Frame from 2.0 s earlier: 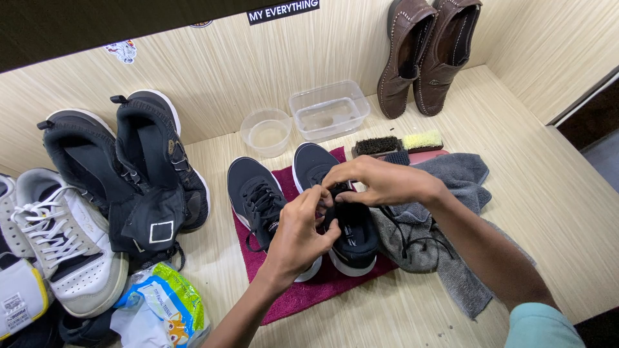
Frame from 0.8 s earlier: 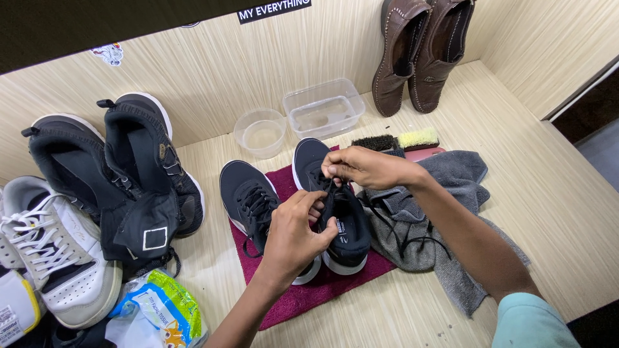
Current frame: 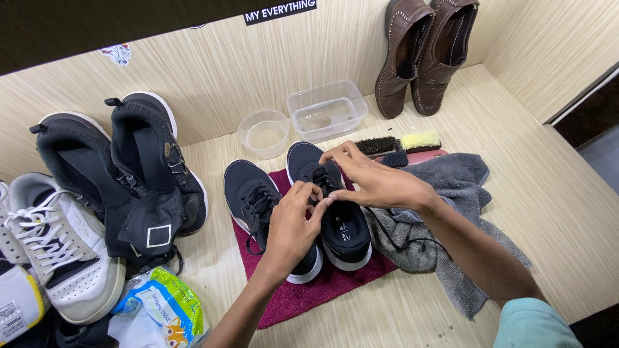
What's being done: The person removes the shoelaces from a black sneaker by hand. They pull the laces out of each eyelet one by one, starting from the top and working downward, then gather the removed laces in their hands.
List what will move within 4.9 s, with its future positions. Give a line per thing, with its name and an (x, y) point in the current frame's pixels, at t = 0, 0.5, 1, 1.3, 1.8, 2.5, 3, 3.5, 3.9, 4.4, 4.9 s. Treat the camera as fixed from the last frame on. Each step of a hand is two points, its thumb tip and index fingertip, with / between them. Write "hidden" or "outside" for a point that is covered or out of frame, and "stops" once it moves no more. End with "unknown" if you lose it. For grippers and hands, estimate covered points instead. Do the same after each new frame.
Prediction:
black sneaker with white sole: (332, 207) (330, 204) (339, 205) (339, 209) (345, 209) (344, 210) (343, 213) (343, 214) (342, 212) (343, 208) (333, 194)
black shoelace: (324, 183) (320, 190) (325, 193) (325, 198) (337, 193) (334, 197) (331, 201) (335, 202) (333, 198) (324, 193) (322, 177)
left hand: (332, 198)/(322, 202) (308, 183)/(312, 193) (303, 181)/(310, 188) (306, 187)/(313, 194) (331, 207)/(325, 195) (329, 215)/(336, 210) (314, 221)/(313, 225) (306, 197)/(300, 166) (337, 220)/(341, 208) (293, 189)/(297, 193) (326, 204)/(323, 190)
right hand: (330, 199)/(322, 164) (361, 208)/(353, 176) (368, 201)/(365, 172) (372, 207)/(357, 175) (368, 206)/(365, 179) (371, 209)/(368, 187) (379, 213)/(380, 186) (377, 215)/(375, 194) (373, 214)/(374, 193) (377, 205)/(375, 185) (345, 188)/(347, 162)

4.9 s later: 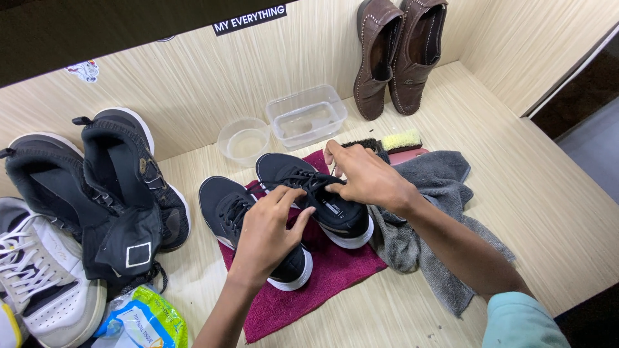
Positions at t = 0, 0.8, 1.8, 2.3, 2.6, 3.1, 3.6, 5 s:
left hand: (310, 209)/(307, 195) (323, 215)/(312, 198) (318, 201)/(315, 202) (305, 210)/(306, 192) (304, 201)/(305, 200) (198, 189)/(200, 175) (317, 207)/(308, 214) (304, 206)/(301, 198)
right hand: (329, 192)/(329, 165) (332, 187)/(328, 188) (331, 193)/(328, 187) (339, 181)/(324, 166) (339, 184)/(324, 170) (345, 183)/(333, 171) (327, 193)/(321, 182) (310, 215)/(310, 211)

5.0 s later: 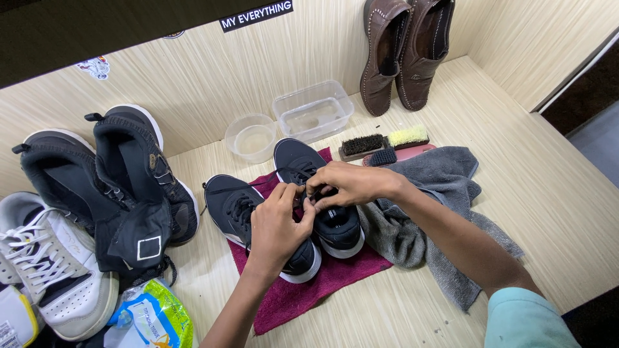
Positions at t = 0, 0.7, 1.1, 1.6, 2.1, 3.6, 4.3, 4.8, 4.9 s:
right hand: (313, 212)/(313, 208) (313, 178)/(301, 180) (311, 200)/(301, 192) (309, 206)/(311, 198) (306, 191)/(307, 196) (307, 183)/(304, 186) (310, 190)/(307, 179) (305, 194)/(305, 188) (303, 194)/(302, 188)

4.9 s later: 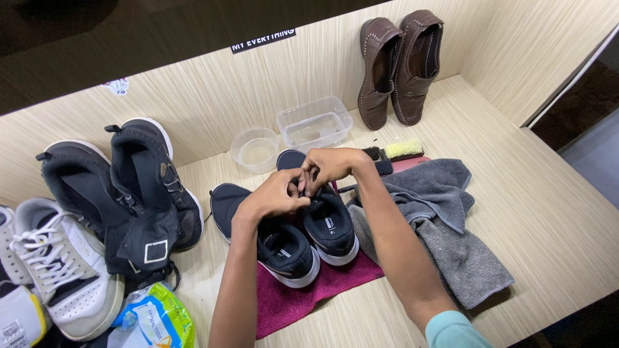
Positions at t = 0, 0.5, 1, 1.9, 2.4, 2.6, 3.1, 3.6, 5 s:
black sneaker with white sole: (318, 207) (320, 206) (326, 208) (297, 152) stops
black shoelace: (305, 189) (306, 190) (313, 184) (288, 146) (287, 147) (290, 149) (301, 150) (290, 147) (302, 149)
left hand: (312, 203)/(302, 193) (311, 203)/(294, 215) (312, 192)/(299, 200) (293, 160)/(285, 167) (296, 165)/(282, 174) (293, 167)/(283, 178) stops
right hand: (306, 198)/(305, 193) (313, 194)/(311, 193) (324, 189)/(320, 185) (301, 162)/(293, 158) (300, 173)/(294, 164) (301, 161)/(298, 159) (324, 138)/(319, 135) (299, 164)/(290, 153) (321, 145)/(329, 147)

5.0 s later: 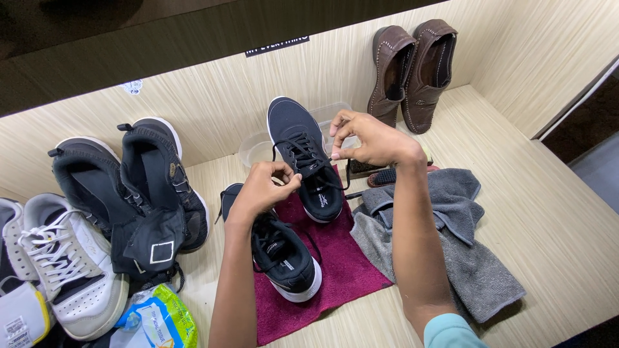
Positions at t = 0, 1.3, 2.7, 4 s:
black shoelace: (311, 159) (296, 160) (300, 154) (312, 155)
left hand: (300, 178)/(294, 185) (292, 182)/(287, 156) (295, 182)/(295, 162) (298, 185)/(299, 162)
right hand: (331, 156)/(339, 158) (304, 168)/(305, 166) (311, 156)/(324, 162) (317, 135)/(311, 139)

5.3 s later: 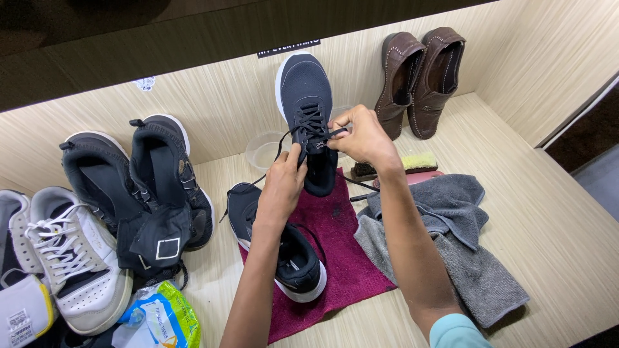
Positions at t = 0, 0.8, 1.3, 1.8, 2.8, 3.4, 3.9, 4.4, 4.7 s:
black sneaker with white sole: (309, 126) (307, 138) stops
black shoelace: (316, 129) (314, 132) (314, 133) (318, 135) (311, 136) (308, 137) (306, 140) (322, 138) (327, 135)
left hand: (302, 160)/(301, 156) (308, 172)/(294, 160) (300, 177)/(287, 168) stops
right hand: (329, 145)/(348, 145) (334, 129)/(334, 134) (337, 117)/(322, 122) (341, 141)/(332, 122) (329, 141)/(323, 140) (358, 106)/(362, 87) (322, 160)/(313, 152) (343, 123)/(338, 126) (373, 92)/(372, 94)

